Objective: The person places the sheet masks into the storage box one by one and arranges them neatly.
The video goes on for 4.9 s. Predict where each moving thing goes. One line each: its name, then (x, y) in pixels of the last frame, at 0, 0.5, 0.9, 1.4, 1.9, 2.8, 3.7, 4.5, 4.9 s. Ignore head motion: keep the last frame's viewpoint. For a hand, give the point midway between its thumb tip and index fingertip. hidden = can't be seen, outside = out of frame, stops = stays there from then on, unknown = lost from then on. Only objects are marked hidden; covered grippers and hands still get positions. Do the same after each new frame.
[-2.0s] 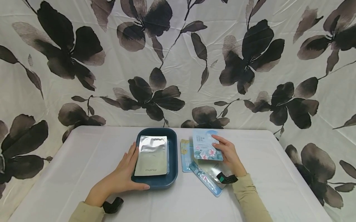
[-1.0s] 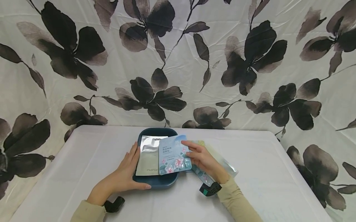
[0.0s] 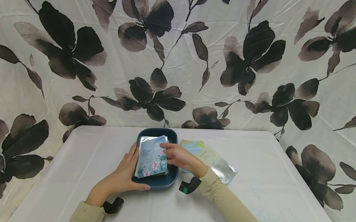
pale green and silver sheet mask: (215, 165) (215, 165) (215, 165) (215, 165) (215, 165) (213, 164) (215, 162) (218, 157) (214, 153)
right hand: (156, 147) (158, 148) (156, 147) (165, 143) (202, 139) (209, 158) (211, 153) (215, 148) (213, 146)

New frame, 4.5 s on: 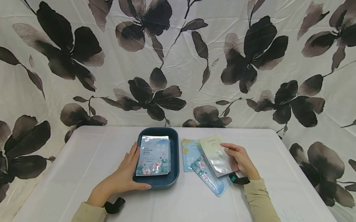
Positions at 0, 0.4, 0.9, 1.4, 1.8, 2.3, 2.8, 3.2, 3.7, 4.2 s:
pale green and silver sheet mask: (219, 156) (214, 151) (206, 149) (200, 150) (195, 147) (182, 143) (165, 146) (154, 149) (152, 152) (152, 153)
right hand: (216, 146) (214, 145) (209, 144) (204, 145) (199, 143) (187, 138) (170, 140) (159, 143) (156, 147) (153, 147)

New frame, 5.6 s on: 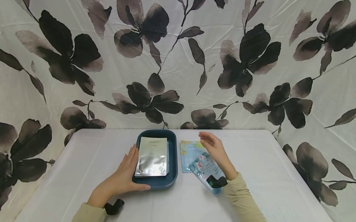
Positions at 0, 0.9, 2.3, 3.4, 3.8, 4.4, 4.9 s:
blue sheet mask with pink flowers: (210, 172) (210, 173) (208, 174) (199, 158) (184, 152) (162, 150) (152, 157)
right hand: (195, 136) (202, 162) (206, 157) (201, 149) (186, 143) (164, 139) (157, 148)

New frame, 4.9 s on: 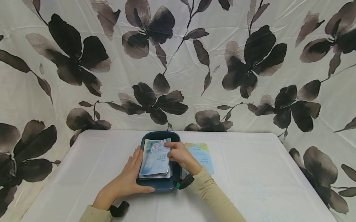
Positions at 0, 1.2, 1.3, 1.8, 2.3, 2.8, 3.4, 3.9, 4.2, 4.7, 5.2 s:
right hand: (161, 149) (159, 145) (161, 143) (191, 135) (198, 145) (192, 153) (190, 154) (195, 152) (201, 150) (201, 152) (200, 148)

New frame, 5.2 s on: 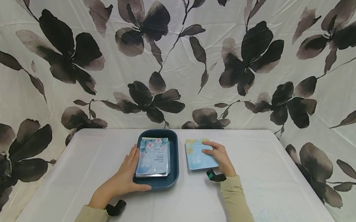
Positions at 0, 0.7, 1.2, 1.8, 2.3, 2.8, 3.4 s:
light blue and yellow sheet mask: (201, 154) (186, 147) (166, 149) (153, 155) stops
right hand: (197, 146) (186, 139) (168, 139) (154, 145) (157, 139) (172, 135) (215, 131)

